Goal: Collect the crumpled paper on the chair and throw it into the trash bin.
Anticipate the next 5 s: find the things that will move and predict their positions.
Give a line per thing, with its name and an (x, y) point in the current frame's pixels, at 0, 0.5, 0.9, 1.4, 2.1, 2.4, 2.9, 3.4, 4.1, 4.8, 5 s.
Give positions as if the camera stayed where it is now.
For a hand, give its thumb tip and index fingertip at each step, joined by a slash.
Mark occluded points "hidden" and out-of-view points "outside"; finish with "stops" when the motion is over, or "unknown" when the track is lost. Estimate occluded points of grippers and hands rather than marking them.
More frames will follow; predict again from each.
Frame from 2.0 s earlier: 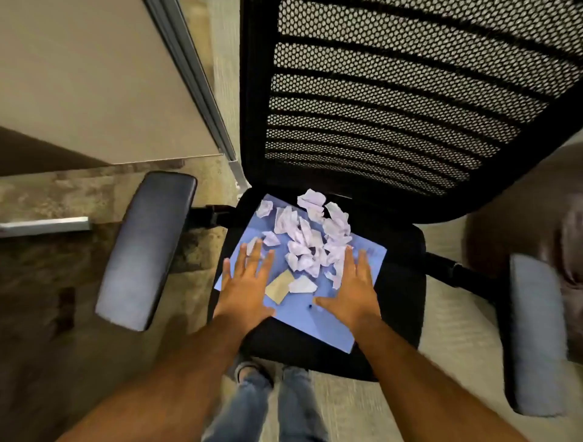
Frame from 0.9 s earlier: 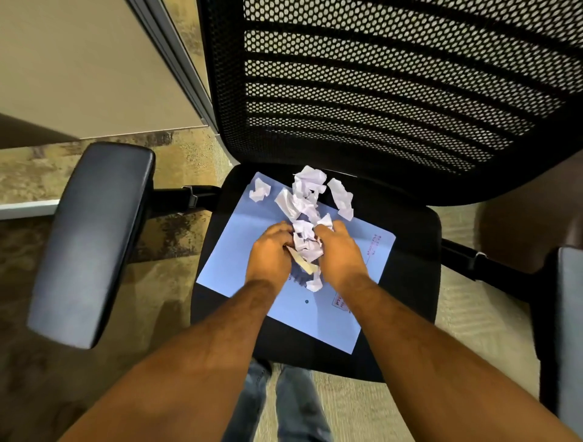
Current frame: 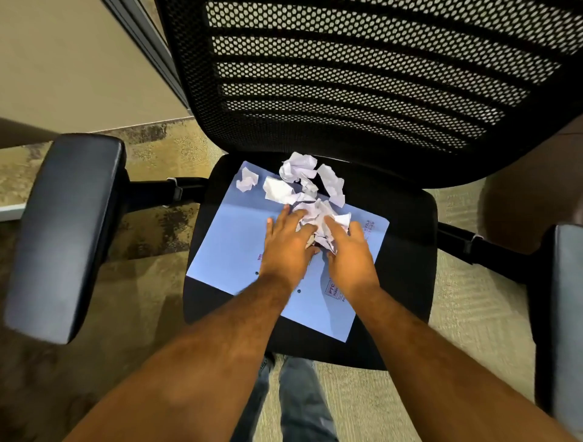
small handful of crumpled paper: (307, 230) (298, 234) (277, 219) (292, 229) (290, 230) (288, 231) (274, 254) (272, 250) (156, 314) outside outside
large handful of crumpled paper: (330, 226) (319, 223) (329, 225) (330, 228) (319, 250) (325, 246) (338, 256) (339, 260) (204, 295) outside outside
left hand: (317, 246)/(314, 224) (297, 241)/(300, 238) (290, 231)/(278, 211) (312, 238)/(314, 222) (309, 241)/(302, 228) (308, 241)/(303, 232) (276, 265)/(268, 251) (274, 263)/(266, 257) (88, 414)/outside unknown
right hand: (331, 249)/(331, 216) (327, 244)/(323, 224) (334, 227)/(332, 226) (333, 235)/(337, 232) (314, 247)/(304, 241) (318, 250)/(318, 242) (331, 262)/(336, 252) (332, 266)/(339, 252) (118, 372)/(74, 387) unknown

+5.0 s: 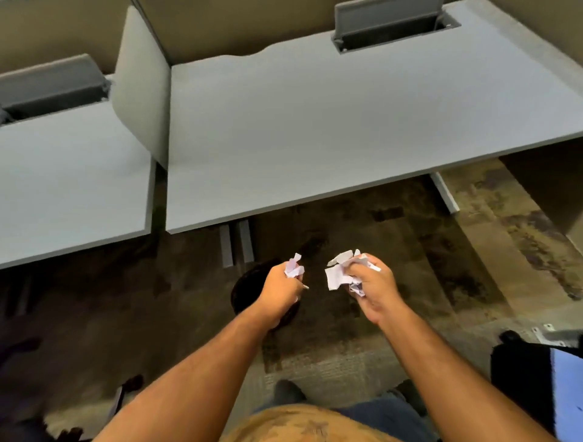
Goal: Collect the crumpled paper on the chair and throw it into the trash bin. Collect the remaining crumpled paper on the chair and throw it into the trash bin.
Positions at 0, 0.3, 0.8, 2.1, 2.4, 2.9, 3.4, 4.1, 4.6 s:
small handful of crumpled paper: (293, 268) (258, 278) (236, 288) (261, 304) (271, 303) (271, 303) (271, 303) hidden hidden
large handful of crumpled paper: (348, 271) (319, 282) (294, 289) (277, 301) (277, 297) (276, 301) (276, 301) hidden hidden
left hand: (295, 290)/(297, 286) (249, 291)/(252, 275) (228, 288)/(233, 283) (250, 294)/(253, 283) (245, 290)/(248, 282) (238, 288)/(242, 278) (250, 274)/(258, 261) (424, 347)/(443, 327) outside
right hand: (342, 274)/(347, 266) (305, 280)/(303, 274) (288, 282)/(284, 274) (270, 284)/(268, 286) (264, 286)/(263, 288) (260, 285)/(268, 283) (267, 290)/(282, 277) (465, 406)/(494, 388) outside

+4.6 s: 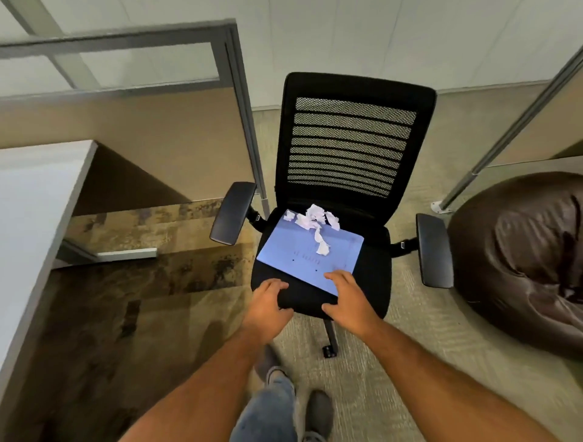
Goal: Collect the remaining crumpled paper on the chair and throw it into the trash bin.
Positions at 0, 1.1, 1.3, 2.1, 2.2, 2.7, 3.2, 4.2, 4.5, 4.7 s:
bunch of white paper scraps: (302, 221) (302, 221) (305, 220) (303, 239) (303, 240) (300, 240) (300, 239) (303, 248) stops
bunch of crumpled white paper: (321, 216) (321, 216) (320, 214) (318, 233) (317, 240) (318, 241) (311, 239) (341, 226) (325, 251) (323, 256)
left hand: (289, 309)/(286, 284) (315, 229)/(307, 215) (317, 224)/(303, 209) (305, 238)/(302, 237) (303, 239)/(300, 238) (303, 241)/(298, 241) (312, 235)/(296, 241) (306, 233)/(300, 240) stops
right hand: (325, 308)/(327, 278) (322, 243)/(329, 214) (321, 244)/(326, 209) (317, 243)/(320, 222) (317, 243)/(316, 215) (318, 241)/(318, 228) (310, 242)/(302, 218) (335, 220)/(338, 224) (317, 249)/(319, 238) (316, 248)/(312, 238)

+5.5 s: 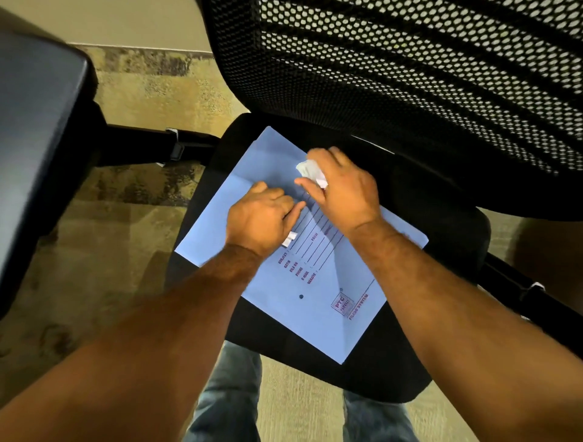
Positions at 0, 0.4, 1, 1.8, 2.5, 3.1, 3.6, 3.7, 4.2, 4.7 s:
bunch of white paper scraps: (288, 239) (291, 240) (302, 211) (240, 238) outside outside outside outside outside outside
bunch of crumpled white paper: (313, 173) (318, 173) (355, 188) (309, 174) (17, 426) outside outside outside outside (146, 431)
left hand: (297, 198)/(282, 212) (300, 198)/(284, 211) (309, 173)/(283, 208) (30, 368)/outside unknown
right hand: (300, 176)/(312, 155) (313, 165)/(324, 163) (348, 162)/(380, 201) unknown

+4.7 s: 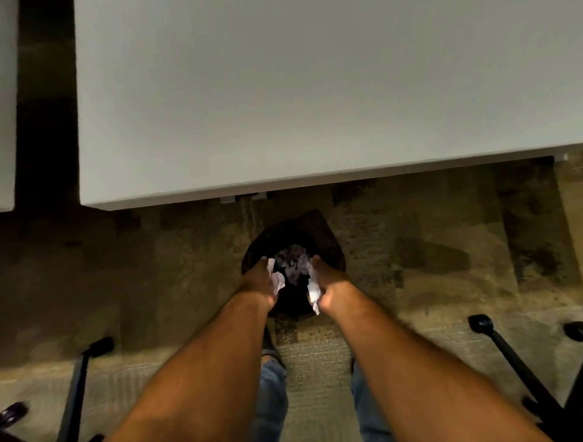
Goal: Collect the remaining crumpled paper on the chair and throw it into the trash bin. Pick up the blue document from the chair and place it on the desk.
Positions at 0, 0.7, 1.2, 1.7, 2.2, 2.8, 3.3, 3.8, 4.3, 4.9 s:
bunch of white paper scraps: (275, 278) (292, 264) stops
bunch of crumpled white paper: (313, 287) (305, 265) stops
left hand: (271, 259)/(271, 268) (254, 243)/(267, 247) (323, 261)/(318, 254) outside outside outside outside outside outside outside
right hand: (315, 258)/(313, 265) (324, 245)/(320, 257) (369, 296)/(369, 283) outside outside outside outside outside outside outside

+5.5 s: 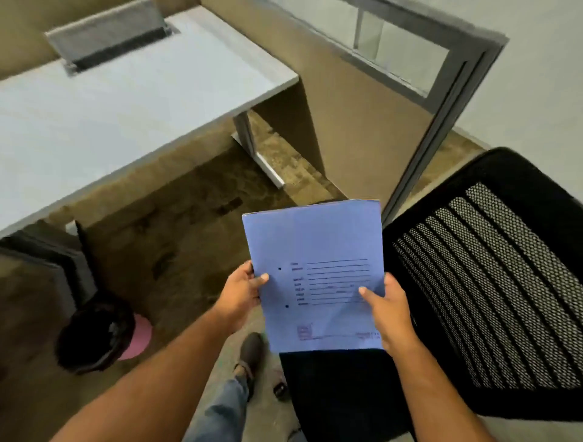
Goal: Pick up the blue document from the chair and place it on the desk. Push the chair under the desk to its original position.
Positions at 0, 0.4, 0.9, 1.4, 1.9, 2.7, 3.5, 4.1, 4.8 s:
blue document folder: (317, 276) (175, 214) outside outside outside outside outside stops
left hand: (263, 275)/(266, 263) (88, 233)/(93, 221) outside outside outside outside outside outside (113, 158)/(114, 140)
right hand: (357, 289)/(358, 274) (215, 215)/(214, 199) outside outside outside outside outside outside (145, 168)/(170, 147)

